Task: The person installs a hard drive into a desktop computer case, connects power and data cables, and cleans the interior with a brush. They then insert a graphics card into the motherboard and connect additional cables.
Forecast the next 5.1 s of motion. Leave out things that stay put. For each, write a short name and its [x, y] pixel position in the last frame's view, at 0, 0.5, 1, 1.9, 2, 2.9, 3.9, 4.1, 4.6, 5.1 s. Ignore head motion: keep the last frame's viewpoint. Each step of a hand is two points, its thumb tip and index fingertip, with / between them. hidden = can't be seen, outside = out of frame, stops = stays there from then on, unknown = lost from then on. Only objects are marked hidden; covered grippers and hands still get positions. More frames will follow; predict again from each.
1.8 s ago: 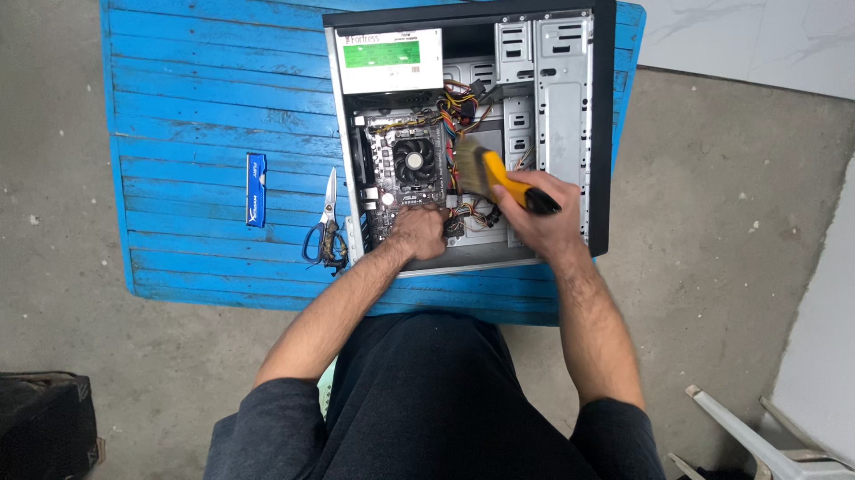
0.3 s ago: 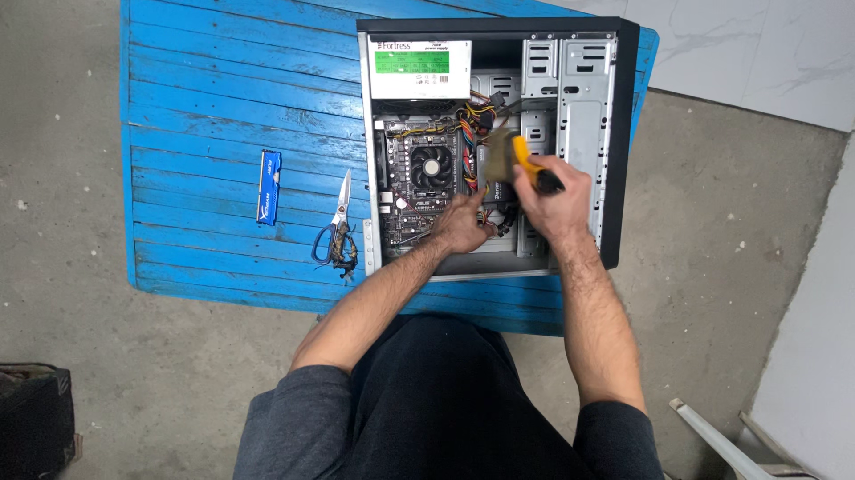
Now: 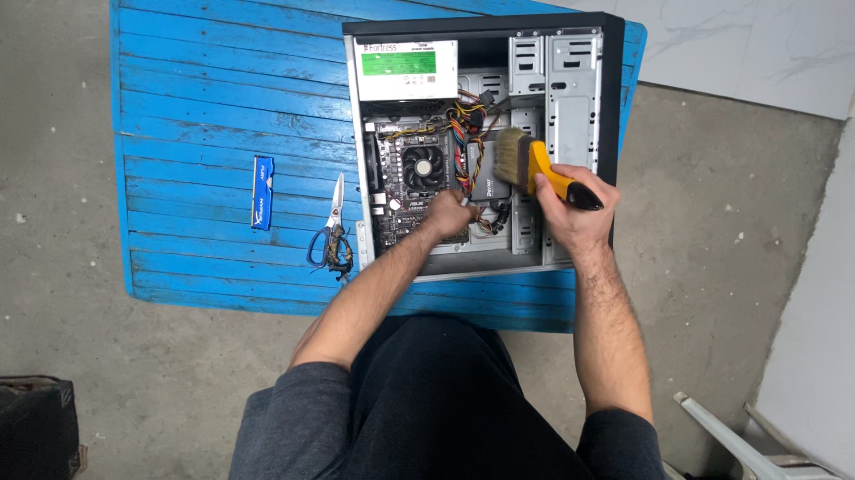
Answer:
yellow-handled paintbrush: [538, 167] [564, 183] [572, 188] [584, 194] [584, 193] [596, 203] [575, 192] stops
black solid-state drive: [490, 172] [490, 172] [499, 167] [497, 181] [494, 176] [484, 178] [489, 203] [484, 202] [480, 184] [481, 177]
multicolored power cables: [465, 165] [467, 162] [469, 149] [471, 142] [469, 142] [460, 158] [463, 157] [458, 156] stops
left hand: [479, 210]/[462, 206] [469, 198]/[466, 192] [477, 170]/[466, 177] [486, 159]/[481, 175] [493, 179]/[472, 182] [465, 206]/[456, 191] [463, 208]/[467, 200] [468, 206]/[473, 201] [464, 204]/[469, 196] [464, 202]/[463, 191]
right hand: [542, 177]/[553, 169] [565, 192]/[578, 186] [572, 202]/[584, 195] [589, 211]/[602, 204] [588, 212]/[600, 204] [590, 239]/[584, 228] [512, 198]/[490, 196] [504, 192]/[478, 188] [493, 173]/[479, 156] [488, 160]/[469, 147]

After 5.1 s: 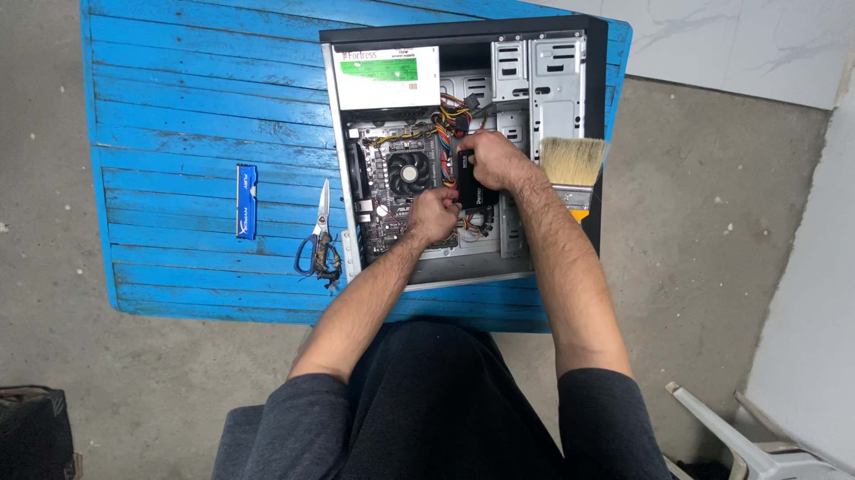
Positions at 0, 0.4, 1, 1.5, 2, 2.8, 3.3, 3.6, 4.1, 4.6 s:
multicolored power cables: [448, 160] [449, 158] [452, 161] [452, 157] [462, 170] [468, 184] [468, 182] [472, 183] [480, 170] [475, 166]
left hand: [458, 207]/[456, 196] [449, 206]/[453, 194] [461, 193]/[457, 192] [457, 184]/[459, 184] [465, 191]/[459, 183] [460, 184]/[455, 185] [460, 189]/[447, 193] [459, 186]/[447, 189] [464, 182]/[453, 160] [464, 166]/[456, 155]
right hand: [481, 166]/[461, 153] [491, 177]/[467, 165] [486, 169]/[483, 160] [487, 167]/[487, 159] [479, 159]/[479, 153] [491, 152]/[488, 146] [487, 159]/[490, 143] [488, 157]/[494, 149] [494, 163]/[500, 153] [475, 158]/[492, 164]

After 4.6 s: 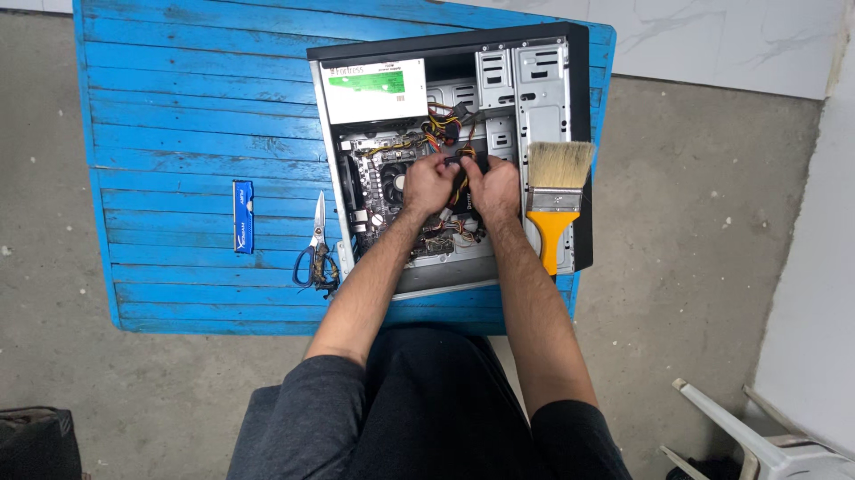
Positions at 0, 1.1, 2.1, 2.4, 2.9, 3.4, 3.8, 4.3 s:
multicolored power cables: [466, 168] [468, 200] [486, 189] [481, 191] [477, 188] [465, 171] [452, 154] [439, 165]
left hand: [455, 169]/[447, 158] [458, 162]/[447, 155] [478, 160]/[455, 156] [459, 168]/[456, 162] [463, 178]/[462, 169] [480, 171]/[459, 178] [457, 167]/[451, 170] [448, 208]/[447, 200]
right hand: [466, 160]/[483, 166] [482, 188]/[505, 166] [468, 217]/[484, 205] [484, 179]/[493, 178] [487, 173]/[489, 163] [480, 187]/[499, 154] [495, 178]/[503, 169] [480, 184]/[492, 156]

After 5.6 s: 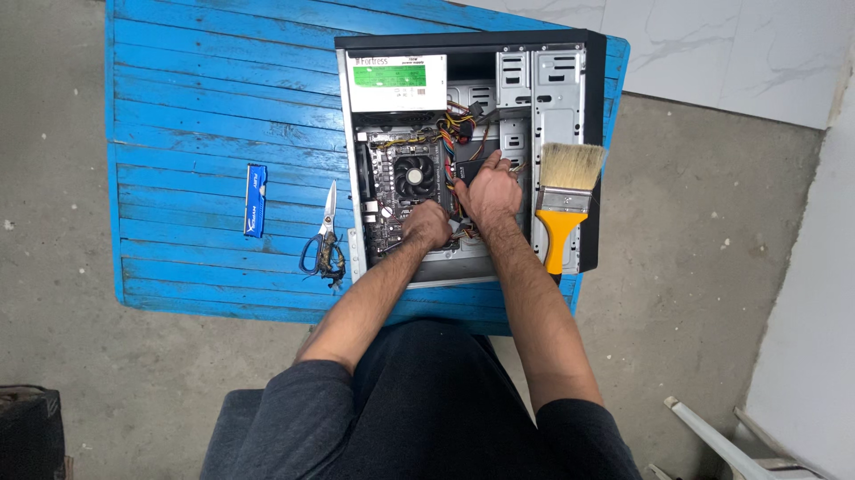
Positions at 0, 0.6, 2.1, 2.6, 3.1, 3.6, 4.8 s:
yellow-handled paintbrush: [561, 217] [561, 217] [561, 217] [561, 217] [562, 211] [580, 227] [486, 173]
left hand: [445, 228]/[444, 224] [458, 196]/[456, 199] [486, 162]/[487, 153] [504, 164]/[492, 159] [505, 160]/[487, 152] [436, 176]/[429, 151] [372, 258]/[367, 246]
right hand: [457, 185]/[503, 150] [480, 191]/[511, 168] [450, 239]/[478, 210] [578, 257]/[592, 231] [549, 250]/[581, 238] [589, 279]/[604, 259] [489, 192]/[497, 171]

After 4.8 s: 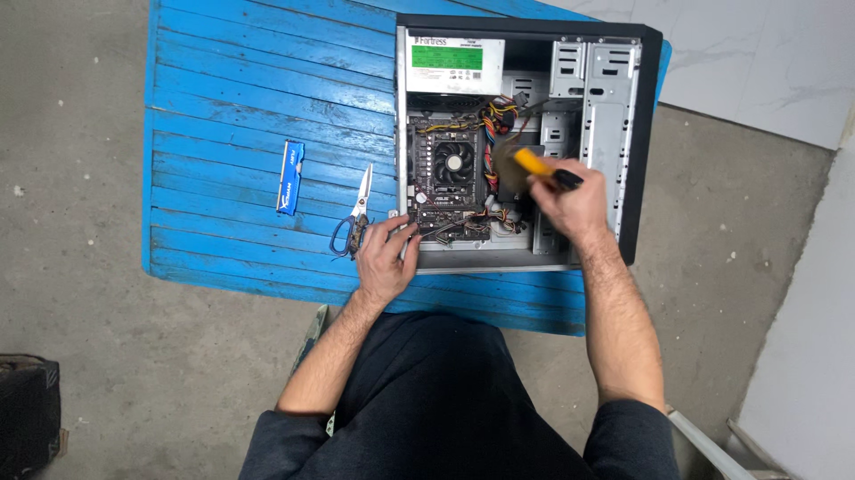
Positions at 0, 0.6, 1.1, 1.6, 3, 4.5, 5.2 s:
yellow-handled paintbrush: [530, 163] [477, 166] [492, 158] [472, 273] [466, 283] stops
blue RAM stick: [290, 177] [290, 177] [290, 177] [307, 188] [559, 263] [566, 118] [566, 113]
multicolored power cables: [490, 157] [490, 157] [490, 157] [490, 157] [490, 157] [463, 145] [459, 143]
left hand: [416, 237]/[413, 225] [416, 238]/[415, 229] [418, 241]/[418, 233] [323, 220]/[290, 204] [495, 318]/[505, 308] [543, 153]/[478, 157] [542, 162]/[481, 159]
right hand: [535, 180]/[544, 161] [487, 175]/[499, 153] [491, 164]/[504, 148] [474, 284]/[482, 268] [531, 273]/[544, 234] [568, 130]/[575, 118] [561, 127]/[551, 111]

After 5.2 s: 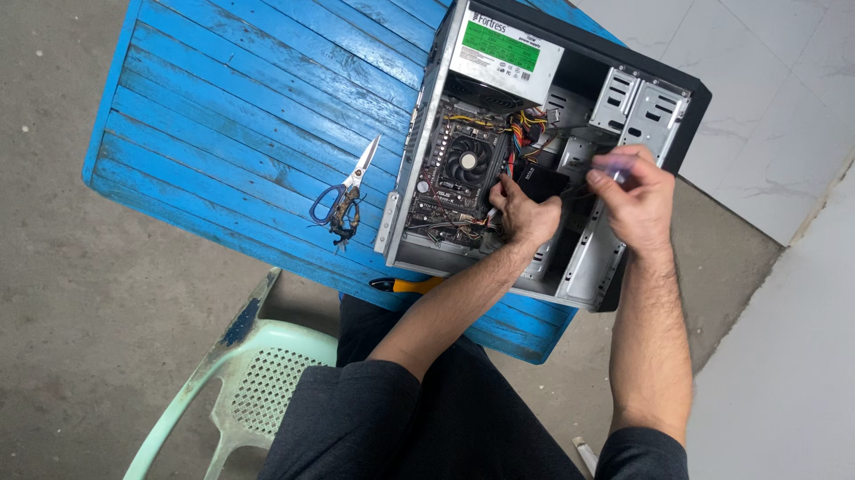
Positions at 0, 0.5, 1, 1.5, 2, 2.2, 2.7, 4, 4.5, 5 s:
blue RAM stick: [608, 168] [566, 171] [558, 183] [524, 190] [513, 188] [509, 190] [501, 172] stops
multicolored power cables: [510, 163] [514, 161] [520, 133] stops
left hand: [556, 200]/[497, 175] [570, 205]/[511, 183] [569, 306]/[565, 261] [566, 307]/[563, 268] [566, 307]/[561, 276] [556, 306]/[559, 278] [534, 325]/[535, 309] [529, 308]/[533, 289] [528, 303]/[532, 284] [523, 297]/[528, 278]
right hand: [598, 179]/[597, 161] [574, 182]/[565, 169] [568, 198]/[558, 185] [531, 200]/[521, 192] [521, 199]/[512, 191] [518, 199]/[507, 191] [510, 178]/[497, 169] [486, 217]/[502, 168] [494, 212]/[503, 165] [486, 215]/[508, 166]

